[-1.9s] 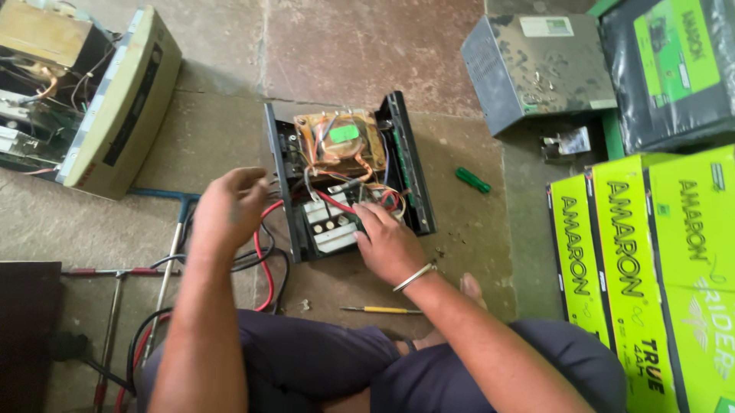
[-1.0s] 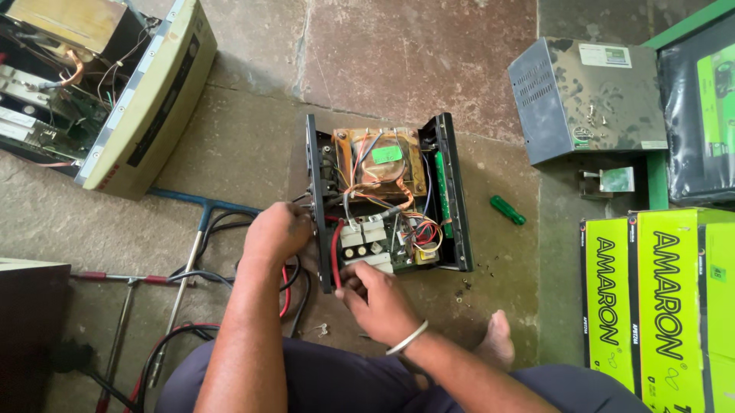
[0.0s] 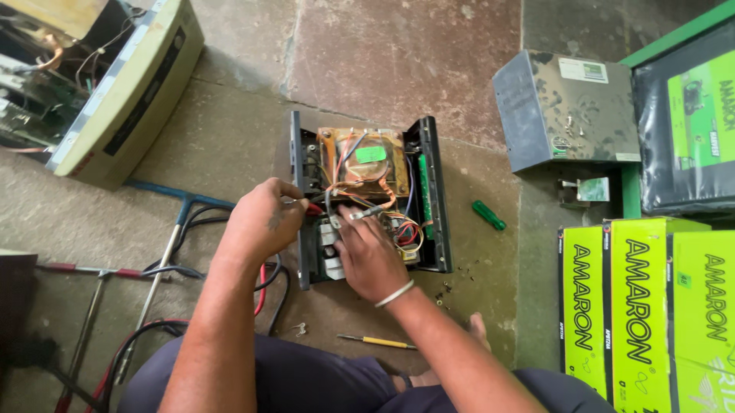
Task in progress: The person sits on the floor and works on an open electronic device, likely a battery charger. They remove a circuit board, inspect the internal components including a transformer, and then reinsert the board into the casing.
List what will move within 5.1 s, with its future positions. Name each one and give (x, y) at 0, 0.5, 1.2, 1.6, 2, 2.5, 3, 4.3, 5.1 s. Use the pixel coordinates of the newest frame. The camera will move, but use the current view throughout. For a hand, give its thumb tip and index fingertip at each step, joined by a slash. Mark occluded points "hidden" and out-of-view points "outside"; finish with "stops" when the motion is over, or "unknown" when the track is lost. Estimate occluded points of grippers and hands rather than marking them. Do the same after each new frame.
open black inverter with transformer: (367, 200) (364, 197) (366, 195) (371, 196) (373, 196) (364, 183) (364, 184) (369, 180) (367, 191)
thick red cable with metal lug: (315, 210) (311, 210) (310, 224) (340, 230) stops
left hand: (305, 205)/(293, 201) (301, 209)/(290, 200) (278, 188)/(274, 193) (278, 205)/(276, 200) (274, 192)/(274, 201) (276, 201)/(273, 203) (277, 199)/(276, 192) (279, 198)/(281, 196) (284, 206)/(280, 207)
right hand: (337, 244)/(340, 214) (324, 250)/(339, 214) (331, 246)/(337, 209) (329, 251)/(346, 223) (332, 254)/(341, 220) (335, 245)/(335, 212) (337, 247)/(327, 206) (342, 249)/(334, 205) (330, 250)/(331, 212)

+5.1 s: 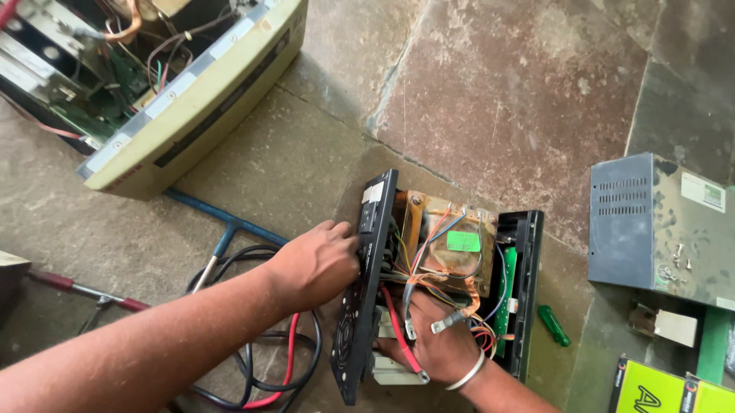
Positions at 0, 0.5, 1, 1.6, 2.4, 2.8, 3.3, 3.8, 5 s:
open black inverter with transformer: (441, 289) (437, 291) (426, 290) (426, 286) (423, 283) (431, 287) (411, 277) (412, 276) (434, 293)
left hand: (340, 276)/(334, 274) (327, 274)/(339, 265) (416, 396)/(411, 372) (396, 373)/(394, 334) (387, 374)/(385, 328) (388, 356)/(383, 319) (379, 389)/(385, 311) (385, 398)/(397, 321) (381, 406)/(393, 340)
right hand: (379, 350)/(391, 300) (373, 346)/(384, 298) (396, 339)/(395, 296) (400, 356)/(402, 299) (398, 338)/(393, 293) (396, 358)/(397, 301) (503, 400)/(502, 391) outside outside

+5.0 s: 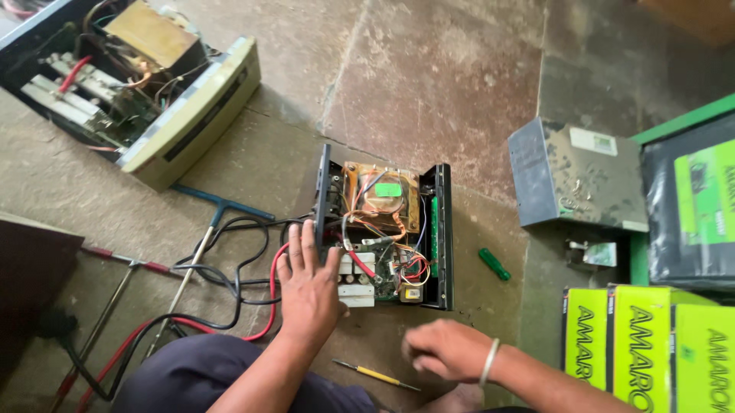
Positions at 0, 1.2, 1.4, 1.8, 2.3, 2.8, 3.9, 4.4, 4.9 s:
thick red cable with metal lug: (358, 263) (348, 237) (357, 222) (371, 228) stops
left hand: (338, 303)/(336, 244) (334, 275)/(332, 246) (332, 278)/(333, 245) (343, 289)/(336, 238) (343, 282)/(338, 237) (353, 296)/(341, 236) (344, 306)/(331, 245) (341, 305)/(332, 247) (336, 298)/(329, 246)
right hand: (420, 357)/(415, 344) (381, 232)/(382, 228) (396, 213)/(393, 208) (399, 239)/(398, 234) (380, 247)/(377, 235) (361, 250)/(360, 249) (340, 251)/(347, 254) (340, 252)/(343, 251) (333, 255)/(341, 250)

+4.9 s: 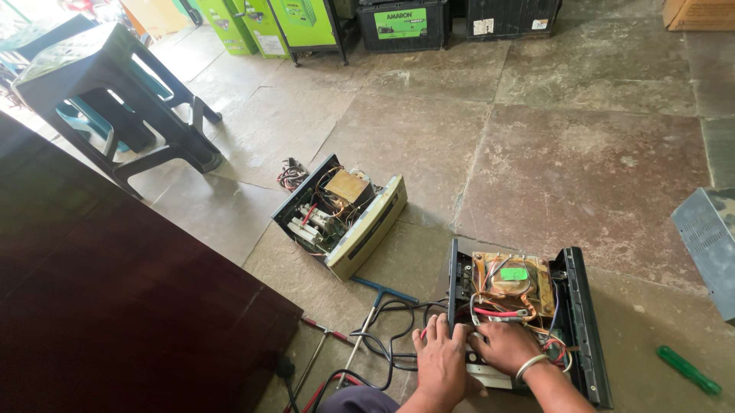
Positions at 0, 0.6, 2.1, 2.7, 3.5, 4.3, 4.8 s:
left hand: (475, 381)/(462, 328) (477, 386)/(462, 328) (478, 383)/(463, 326) (478, 386)/(463, 327) (483, 391)/(463, 326) (483, 387)/(466, 325) (456, 346)/(451, 316)
right hand: (471, 339)/(481, 337) (473, 339)/(482, 339) (464, 343)/(481, 337) (463, 342)/(480, 338) (463, 341)/(477, 329) (467, 338)/(484, 331) (504, 374)/(496, 333)

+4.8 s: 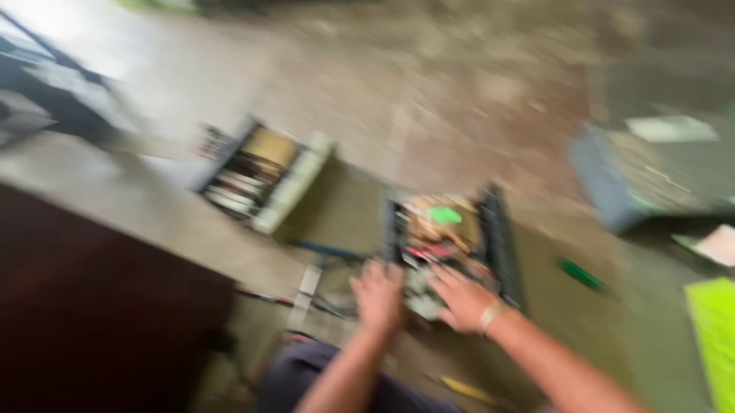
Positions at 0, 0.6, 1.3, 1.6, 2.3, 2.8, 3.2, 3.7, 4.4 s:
left hand: (396, 293)/(388, 266) (426, 317)/(406, 264) (414, 299)/(408, 270) (417, 306)/(406, 277) (404, 279)/(400, 274) (408, 289)/(400, 269) (424, 316)/(405, 262) (408, 290)/(399, 273) (408, 282)/(403, 278)
right hand: (439, 309)/(429, 274) (541, 328)/(550, 317) (513, 310)/(514, 310) (425, 285)/(418, 275) (420, 281)/(418, 266) (423, 273)/(422, 263) (421, 266)/(417, 261) (417, 275)/(422, 274) (416, 278)/(414, 273)

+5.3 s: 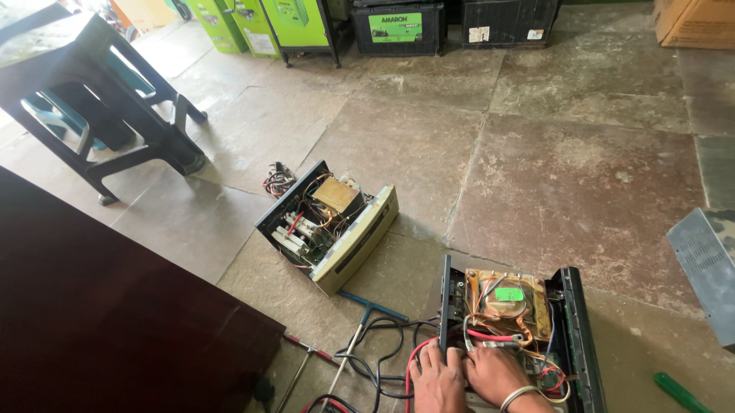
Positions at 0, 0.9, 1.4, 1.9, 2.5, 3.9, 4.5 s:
left hand: (462, 378)/(452, 352) (462, 391)/(453, 353) (462, 387)/(453, 353) (460, 368)/(452, 351) (458, 363)/(453, 351) stops

